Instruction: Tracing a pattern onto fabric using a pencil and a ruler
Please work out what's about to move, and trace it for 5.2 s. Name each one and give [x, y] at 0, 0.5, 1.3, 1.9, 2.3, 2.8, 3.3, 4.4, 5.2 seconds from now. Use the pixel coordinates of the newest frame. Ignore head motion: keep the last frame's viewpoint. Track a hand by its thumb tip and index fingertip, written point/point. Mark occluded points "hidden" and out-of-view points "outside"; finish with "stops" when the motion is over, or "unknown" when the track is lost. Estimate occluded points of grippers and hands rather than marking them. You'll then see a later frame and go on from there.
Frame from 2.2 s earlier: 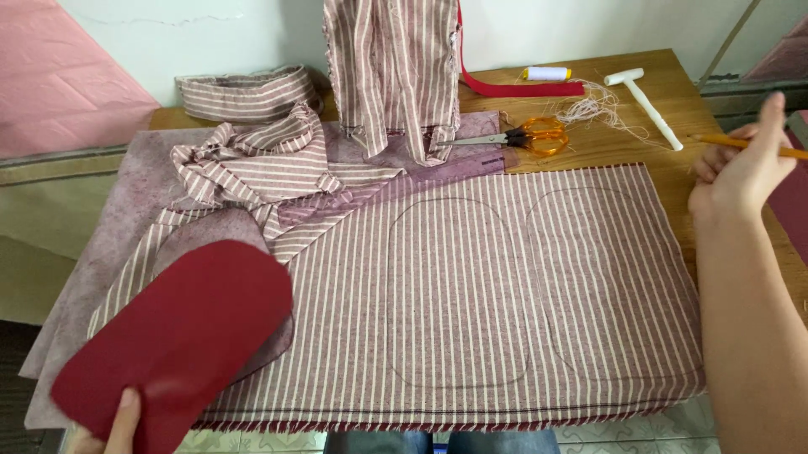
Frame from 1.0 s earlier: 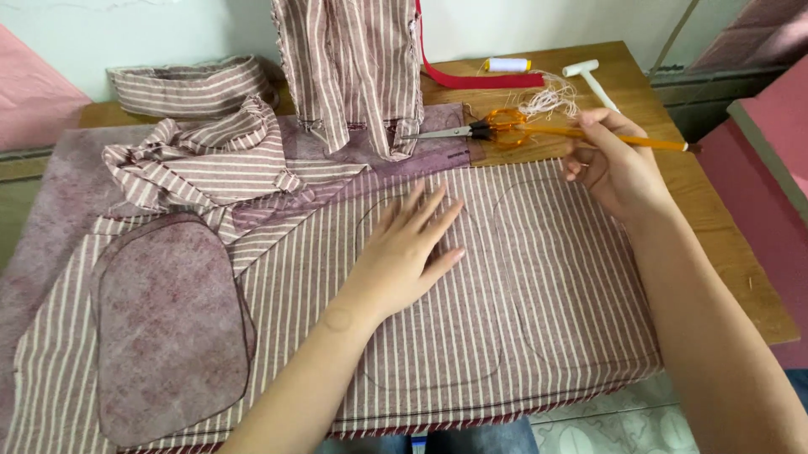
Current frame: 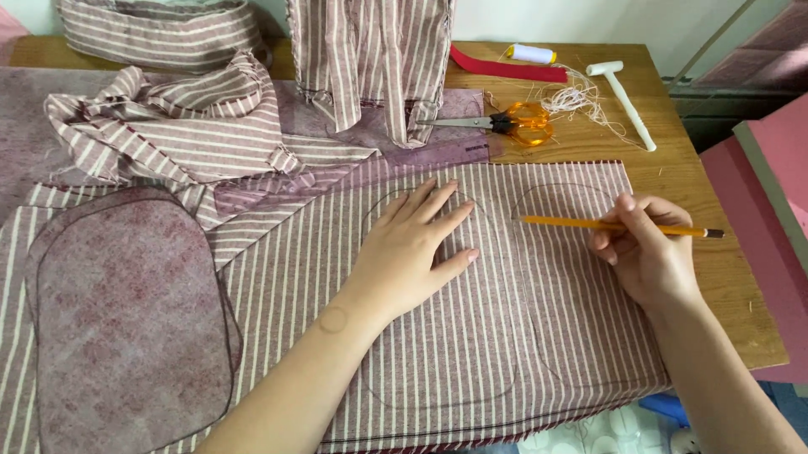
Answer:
orange pencil: [619, 226] [608, 239] [604, 241] [604, 242] [605, 245] [607, 246] [609, 250] [623, 273] [621, 272]
left hand: [479, 256]/[476, 202] [477, 252]/[475, 202] [475, 253]/[474, 204] [476, 252]/[474, 203] [477, 254]/[474, 204] [477, 254]/[474, 204] [483, 262]/[474, 203] [491, 280]/[500, 237] [493, 279]/[502, 237]
right hand: [623, 198]/[613, 222] [612, 208]/[597, 234] [608, 210]/[593, 235] [608, 210]/[595, 239] [609, 214]/[597, 238] [611, 215]/[598, 241] [611, 219]/[598, 242] [611, 237]/[602, 265] [640, 237]/[599, 268]

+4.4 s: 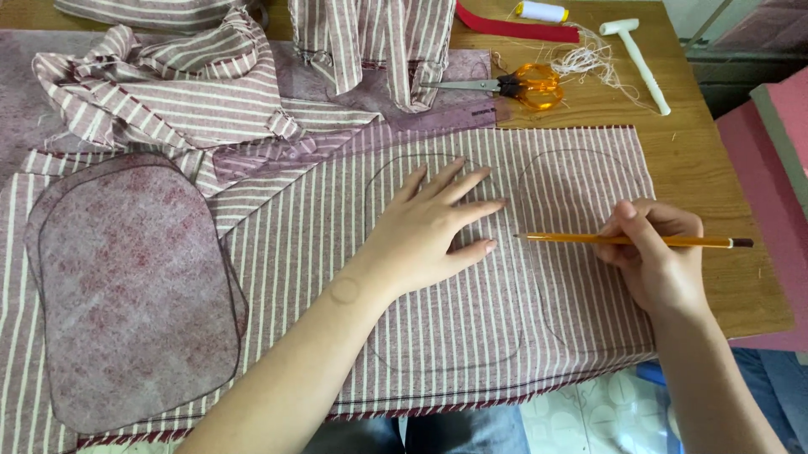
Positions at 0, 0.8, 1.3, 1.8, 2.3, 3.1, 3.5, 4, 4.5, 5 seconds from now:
orange pencil: [633, 240] [630, 239] [631, 240] [632, 243] [632, 248] [634, 251] [650, 237] [641, 277] stops
right hand: [622, 204]/[611, 233] [652, 203]/[607, 235] [650, 202]/[606, 238] [650, 204]/[608, 242] [649, 208]/[609, 246] [646, 214]/[610, 252] [675, 205]/[640, 237] [620, 242]/[621, 275] [617, 238]/[609, 273] [616, 240]/[609, 274]

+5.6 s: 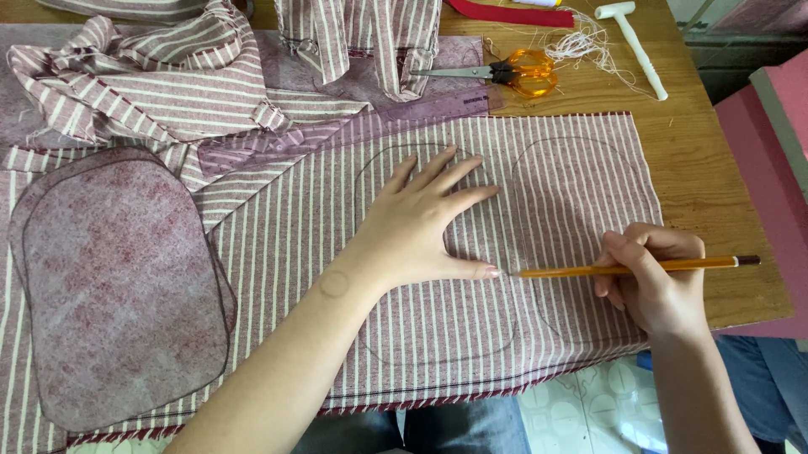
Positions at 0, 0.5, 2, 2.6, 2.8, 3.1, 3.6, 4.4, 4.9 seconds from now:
orange pencil: [634, 267] [636, 273] [639, 274] [636, 270] [633, 262] [633, 268] [627, 255] [624, 223] [613, 238]
left hand: [494, 278]/[500, 189] [493, 278]/[501, 187] [492, 277]/[500, 187] [493, 274]/[500, 187] [494, 258]/[500, 187] stops
right hand: [609, 234]/[612, 273] [607, 241]/[611, 282] [606, 239]/[611, 278] [606, 235]/[604, 272] [612, 227]/[604, 259] [606, 231]/[606, 271] [612, 221]/[600, 252] [645, 217]/[633, 224] [655, 202]/[615, 232]

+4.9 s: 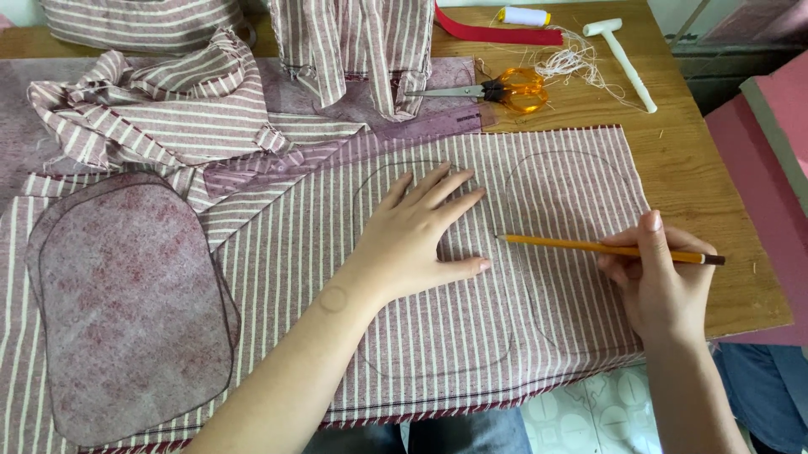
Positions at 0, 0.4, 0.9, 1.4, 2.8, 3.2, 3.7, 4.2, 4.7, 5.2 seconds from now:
orange pencil: [610, 248] [611, 250] [615, 255] [618, 261] [625, 274] [626, 278] [627, 288] [652, 223] [643, 291] [643, 301]
left hand: [490, 268]/[487, 189] [490, 267]/[487, 189] [490, 268]/[488, 189] [491, 268]/[488, 190] [494, 270]/[492, 190] [494, 270]/[491, 191] [494, 269]/[492, 189] [490, 272]/[490, 198] [507, 364]/[497, 297] [510, 359]/[505, 293]
right hand: [649, 213]/[612, 243] [655, 211]/[613, 246] [662, 209]/[619, 250] [668, 210]/[623, 254] [664, 221]/[635, 271] [661, 226]/[634, 276] [653, 231]/[630, 285] [736, 213]/[649, 219] [579, 280]/[567, 284] [530, 293]/[567, 332]

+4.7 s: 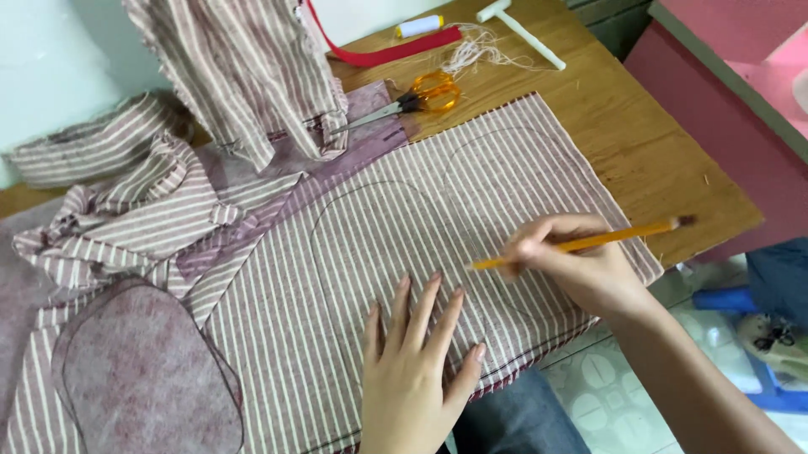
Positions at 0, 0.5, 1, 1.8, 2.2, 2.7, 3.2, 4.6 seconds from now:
orange pencil: [581, 243] [587, 253] [582, 259] [602, 204] [536, 174] [529, 180] [521, 185] [537, 193]
right hand: [521, 252]/[514, 258] [482, 277]/[529, 303] [481, 280]/[521, 305] [491, 224]/[497, 246] [438, 205]/[481, 222] [455, 211]/[485, 229] [453, 218]/[485, 233] [460, 217]/[487, 240]

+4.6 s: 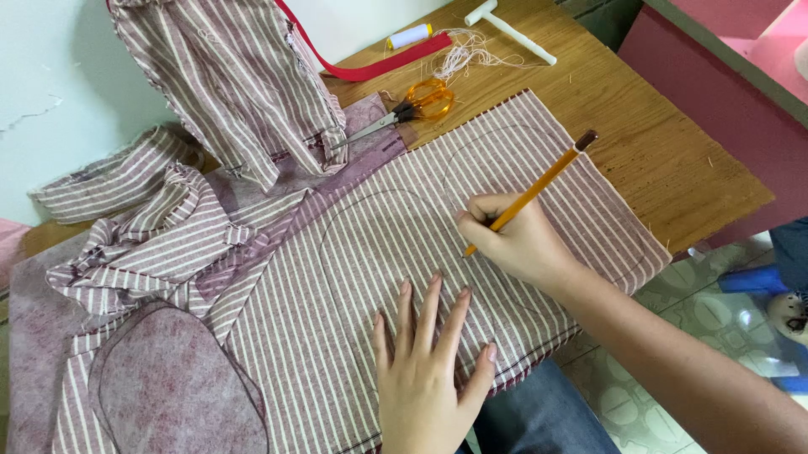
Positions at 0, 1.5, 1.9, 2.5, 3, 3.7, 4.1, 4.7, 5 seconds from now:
orange pencil: [530, 194] [535, 195] [530, 198] [526, 200] [550, 208] [547, 214] [577, 225] [553, 243] [554, 246]
right hand: [457, 224]/[485, 245] [458, 221]/[489, 245] [453, 223]/[490, 246] [459, 235]/[486, 250] [460, 238]/[500, 255] [464, 239]/[503, 257] [474, 244]/[505, 273] [477, 275]/[517, 291] [479, 275]/[515, 291]

